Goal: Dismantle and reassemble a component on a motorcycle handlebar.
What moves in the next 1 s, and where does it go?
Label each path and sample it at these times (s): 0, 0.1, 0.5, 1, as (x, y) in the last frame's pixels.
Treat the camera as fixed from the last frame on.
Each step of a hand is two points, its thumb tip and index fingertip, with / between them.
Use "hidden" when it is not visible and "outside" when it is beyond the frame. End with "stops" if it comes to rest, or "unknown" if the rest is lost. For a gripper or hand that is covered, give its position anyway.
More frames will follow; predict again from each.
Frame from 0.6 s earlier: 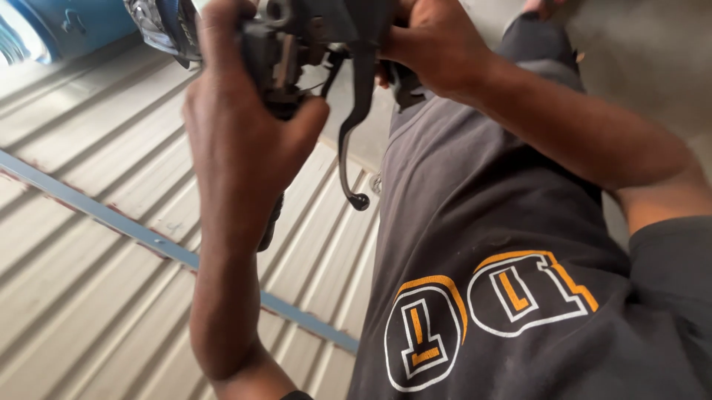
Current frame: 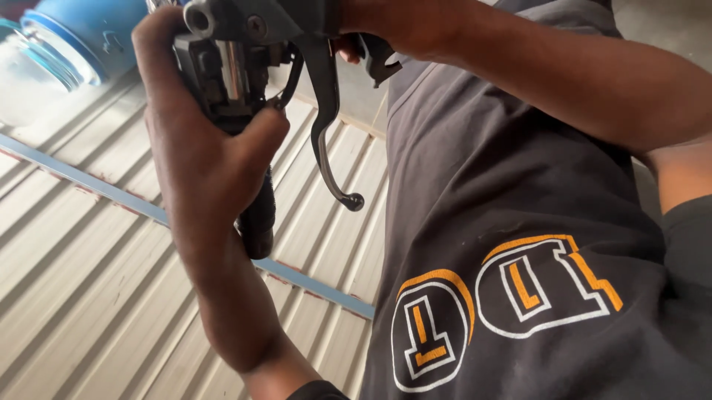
black switch housing: (209, 83) (210, 88) (214, 86) (223, 99)
black plastic housing cover: (379, 59) (378, 58) (382, 49) (382, 75)
left hand: (261, 114)/(191, 37) (268, 115)/(194, 40) (276, 118)/(197, 38) (278, 122)/(204, 50)
right hand: (306, 22)/(312, 41) (307, 17)/(315, 37) (309, 35)/(321, 48) (327, 43)/(332, 62)

